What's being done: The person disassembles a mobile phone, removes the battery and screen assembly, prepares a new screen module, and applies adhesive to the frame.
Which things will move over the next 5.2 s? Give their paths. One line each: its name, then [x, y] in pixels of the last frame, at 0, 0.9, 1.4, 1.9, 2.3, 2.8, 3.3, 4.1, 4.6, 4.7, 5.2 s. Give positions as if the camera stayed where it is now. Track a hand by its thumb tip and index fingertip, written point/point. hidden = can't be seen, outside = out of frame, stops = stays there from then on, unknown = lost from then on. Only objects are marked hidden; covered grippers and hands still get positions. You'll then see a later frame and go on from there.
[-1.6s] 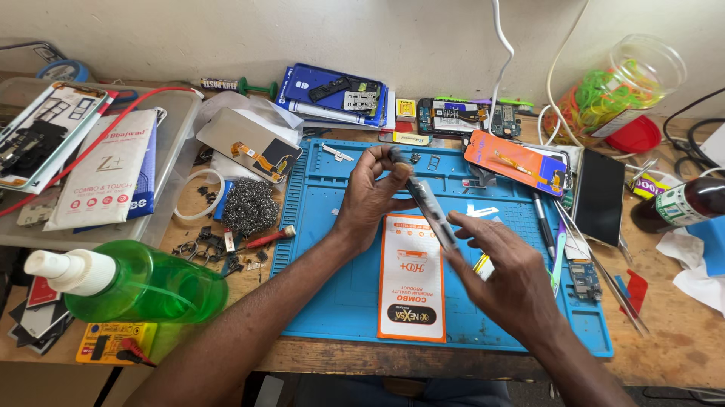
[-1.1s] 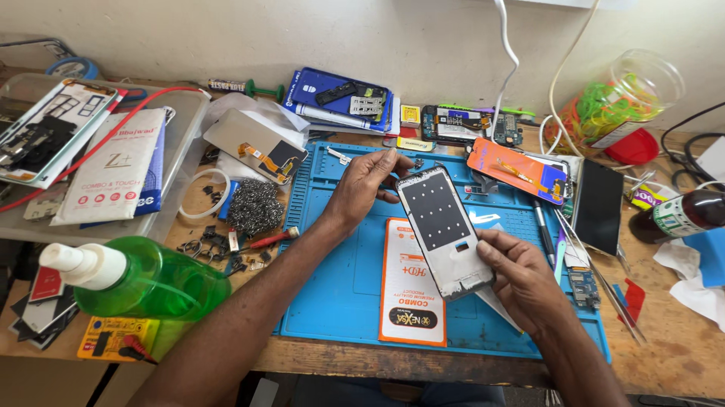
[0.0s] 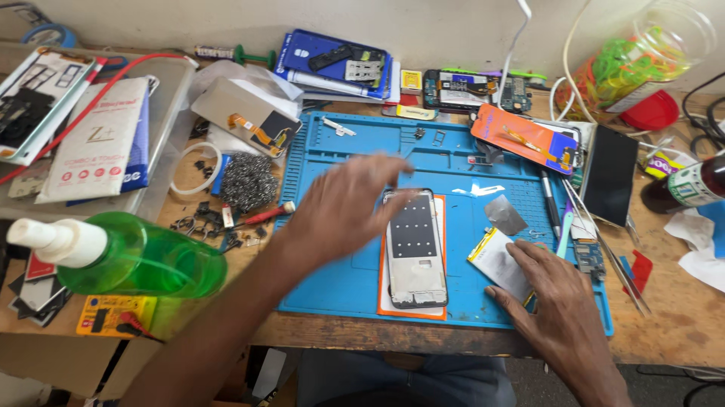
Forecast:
silver phone battery with yellow edges: [504, 266] [504, 266] [555, 261] [549, 290] [555, 293] stops
left hand: [412, 195]/[401, 175] [381, 318]/[373, 282] [378, 321]/[369, 292] [404, 330]/[394, 284] [402, 334]/[400, 281] [369, 336]/[355, 305] [359, 336]/[360, 320] [339, 328]/[341, 316] [343, 329]/[343, 319] [342, 330]/[344, 319] [345, 335]/[350, 323]
right hand: [494, 292]/[513, 246] [531, 216]/[530, 193] [538, 289]/[557, 248] [576, 286]/[579, 269] [451, 313]/[457, 267] [523, 201]/[513, 186] [527, 192]/[515, 173] [552, 181]/[536, 168] [547, 181]/[529, 164] [544, 181]/[528, 169] [538, 182]/[530, 171]

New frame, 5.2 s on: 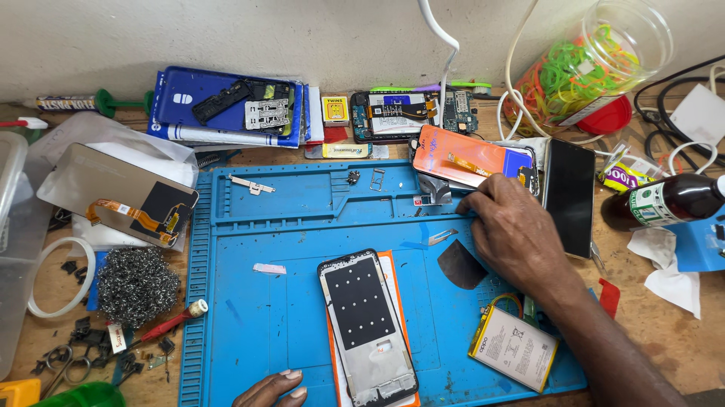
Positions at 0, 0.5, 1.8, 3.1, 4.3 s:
left hand: [298, 399]/[301, 385] [305, 406]/[306, 381] [261, 286]/[234, 237] [315, 245]/[312, 249] [328, 271]/[326, 246]
right hand: [479, 221]/[469, 209] [451, 214]/[451, 204] [441, 221]/[454, 212] [410, 238]/[403, 227] [536, 210]/[534, 192]

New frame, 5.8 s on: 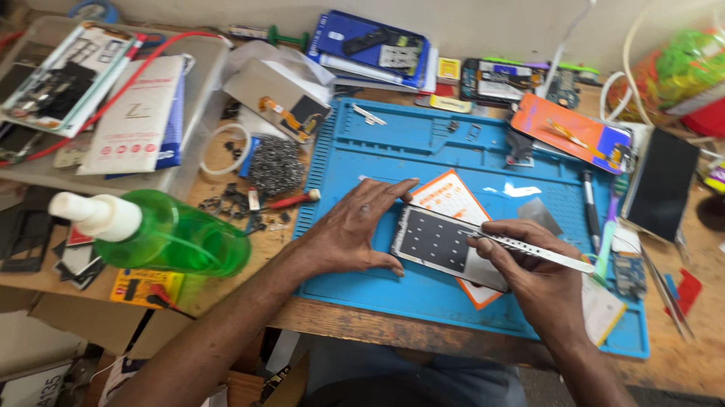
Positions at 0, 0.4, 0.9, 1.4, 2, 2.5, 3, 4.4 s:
phone mid-frame with black dotted panel: [455, 249] [443, 246] [437, 246] [436, 248] [431, 248] [430, 248] [441, 248] [479, 251]
perforated metal tweezers: [530, 249] [467, 220] [462, 223] [464, 226] [463, 234] [461, 237] [539, 199] [524, 230]
left hand: [398, 283]/[415, 179] [393, 280]/[400, 163] [395, 277]/[391, 157] [394, 278]/[390, 158] [394, 277]/[389, 158] [394, 277]/[391, 160] [397, 277]/[398, 162] [408, 277]/[421, 173]
right hand: [483, 244]/[485, 229] [432, 222]/[431, 203] [428, 228]/[426, 210] [426, 230]/[420, 216] [424, 237]/[417, 222] [421, 237]/[416, 220] [509, 206]/[511, 205] [703, 248]/[714, 225]

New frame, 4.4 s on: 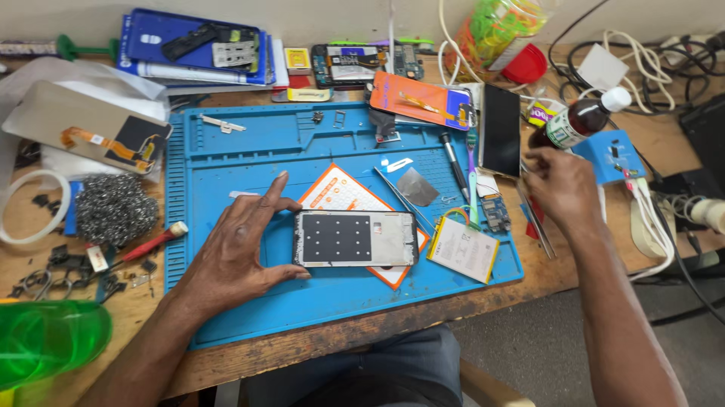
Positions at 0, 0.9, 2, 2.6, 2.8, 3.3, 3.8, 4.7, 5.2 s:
phone mid-frame with black dotted panel: [356, 239] [338, 245] [340, 243] [345, 243] [344, 243] [341, 246] stops
long plain metal tweezers: [536, 220] [388, 229] [380, 232] [359, 293] [368, 273] [376, 252] [376, 253] [377, 249] [381, 240]
left hand: [305, 283]/[282, 175] [297, 297]/[263, 175] stops
right hand: [528, 174]/[530, 154] [326, 244]/[318, 227] [324, 250]/[314, 232] [325, 280]/[300, 258] [314, 266]/[301, 248] [315, 260]/[307, 238] [313, 261]/[305, 243] [316, 257]/[308, 240] [320, 250]/[312, 234]

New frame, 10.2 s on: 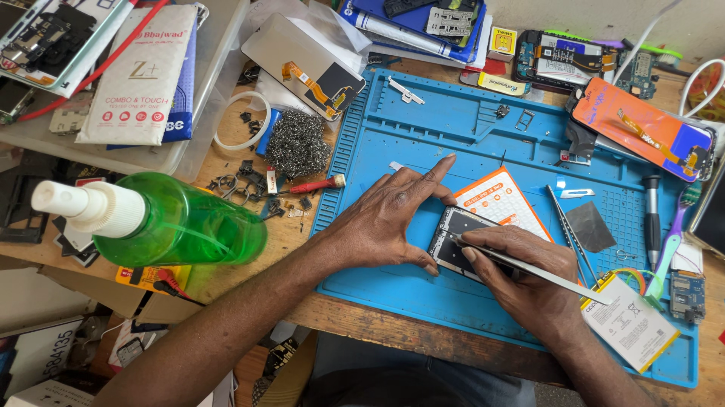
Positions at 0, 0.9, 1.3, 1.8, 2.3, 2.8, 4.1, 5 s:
long plain metal tweezers: [534, 270] [533, 271] [534, 271] [532, 272] [532, 273] [523, 311] [504, 316] [517, 302]
right hand: [469, 254]/[470, 235] [469, 254]/[470, 234] [469, 253]/[470, 236] [467, 256]/[469, 235] [469, 254]/[470, 235] [466, 277]/[472, 253] [457, 280]/[461, 256] [465, 269]/[470, 246]

